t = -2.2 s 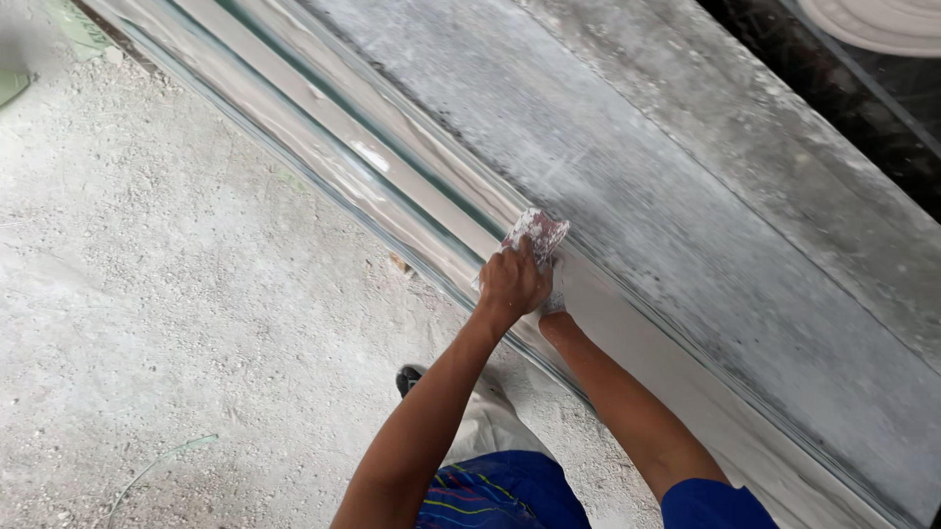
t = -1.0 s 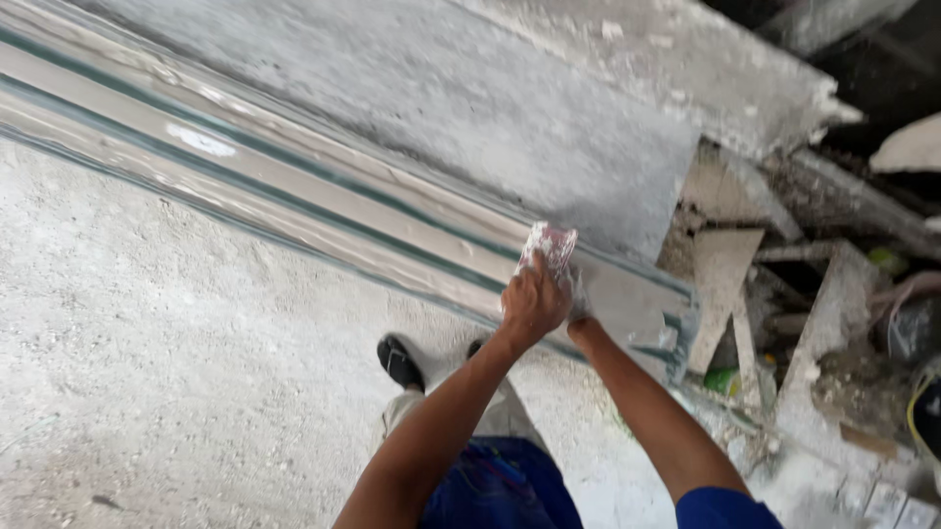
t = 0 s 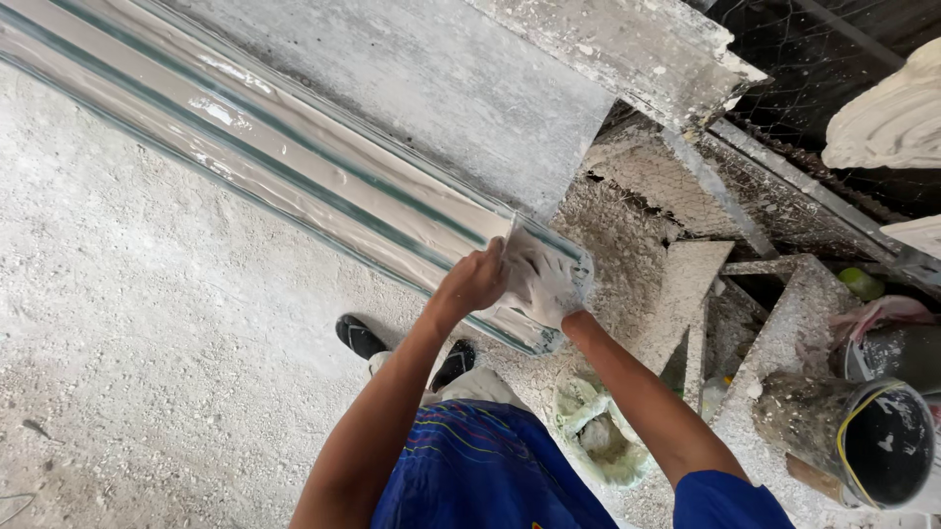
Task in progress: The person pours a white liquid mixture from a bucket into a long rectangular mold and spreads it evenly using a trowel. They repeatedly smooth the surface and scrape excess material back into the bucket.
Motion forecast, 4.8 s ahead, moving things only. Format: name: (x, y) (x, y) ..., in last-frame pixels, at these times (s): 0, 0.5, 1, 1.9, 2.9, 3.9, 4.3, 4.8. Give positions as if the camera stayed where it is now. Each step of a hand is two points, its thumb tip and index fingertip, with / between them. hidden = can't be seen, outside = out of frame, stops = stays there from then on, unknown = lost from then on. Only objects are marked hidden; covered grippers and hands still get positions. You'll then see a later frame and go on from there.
maroon plaster scraper plate: (507, 253) (475, 245) (511, 244) (404, 237) (432, 234) (409, 246) (386, 252) (274, 238)
left hand: (506, 265)/(505, 244) (463, 257)/(468, 227) (507, 278)/(505, 245) (397, 265)/(403, 241) (427, 264)/(424, 231) (406, 278)/(400, 253) (387, 282)/(385, 258) (275, 272)/(270, 242)
right hand: (511, 300)/(516, 256) (538, 247)/(535, 258) (526, 200)/(530, 209) (543, 259)/(547, 248) (556, 270)/(561, 270) (532, 286)/(533, 243) (490, 292)/(487, 230) (399, 226)/(397, 174)

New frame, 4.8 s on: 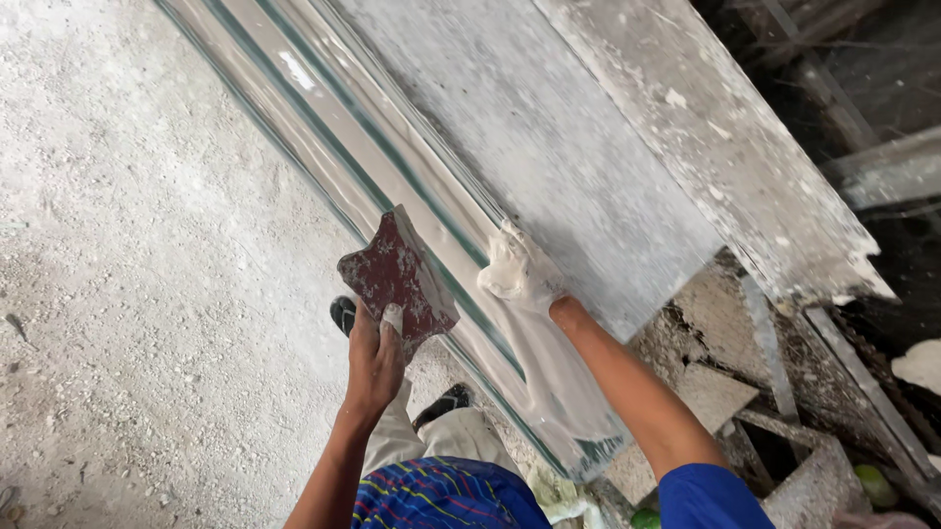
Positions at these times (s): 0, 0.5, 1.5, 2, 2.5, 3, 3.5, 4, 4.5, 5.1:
maroon plaster scraper plate: (396, 279) (357, 196) (424, 233) (442, 217) (375, 233) (289, 176) (197, 91) (179, 46) outside (163, 51)
left hand: (387, 315)/(389, 281) (341, 237)/(347, 205) (408, 264)/(412, 229) (423, 248)/(430, 219) (366, 268)/(368, 239) (287, 212)/(282, 187) (182, 137)/(184, 102) (164, 85)/(171, 53) outside (153, 90)/(160, 68)
right hand: (489, 280)/(503, 230) (492, 206)/(500, 198) (510, 270)/(515, 268) (683, 333)/(683, 328) (490, 278)/(513, 216) (415, 171)/(430, 117) (399, 122)/(396, 112) (380, 145)/(384, 128) (285, 112)/(285, 84) (409, 187)/(420, 133)

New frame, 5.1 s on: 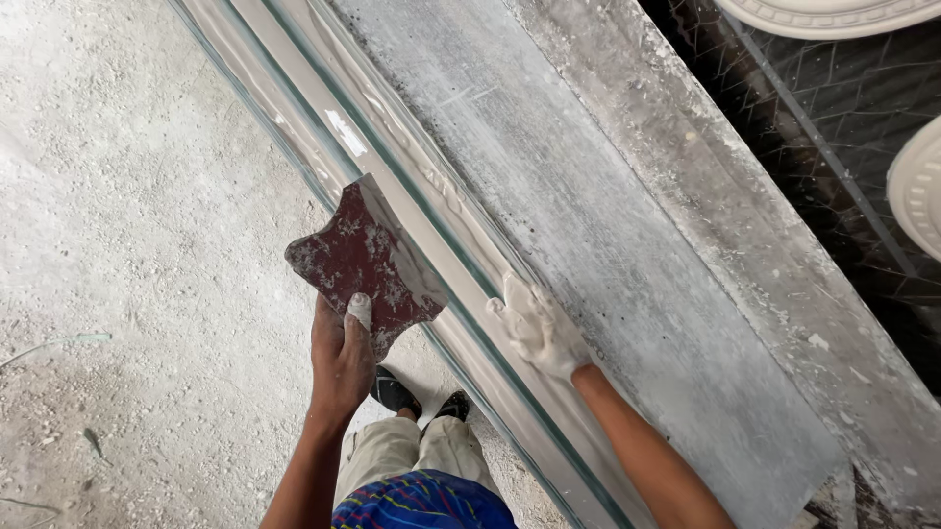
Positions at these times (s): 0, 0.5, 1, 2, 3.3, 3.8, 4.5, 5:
maroon plaster scraper plate: (365, 264) (262, 180) outside outside outside outside outside outside
left hand: (355, 302)/(357, 275) (254, 224)/(251, 195) (73, 9)/outside outside outside outside outside outside
right hand: (513, 336)/(526, 284) (392, 179)/(403, 126) outside outside outside outside outside outside

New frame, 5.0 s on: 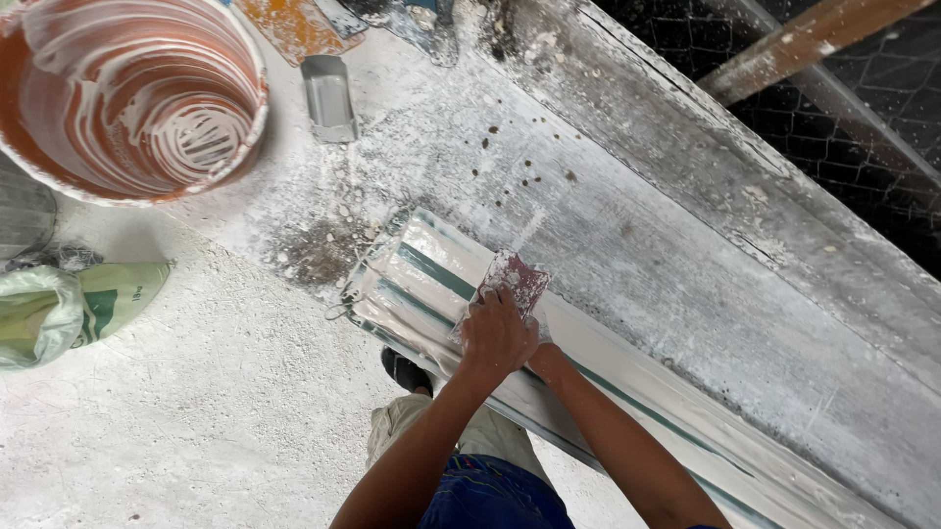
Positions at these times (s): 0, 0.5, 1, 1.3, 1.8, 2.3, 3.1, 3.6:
maroon plaster scraper plate: (506, 294) (608, 346) (757, 449) (836, 490) outside outside outside outside
left hand: (532, 323)/(499, 293) (652, 390)/(614, 352) (829, 508)/(784, 474) outside/(862, 521) outside outside outside outside
right hand: (491, 329)/(487, 302) (580, 365)/(572, 342) (708, 470)/(702, 430) (776, 509)/(773, 473) outside/(878, 510) outside outside outside

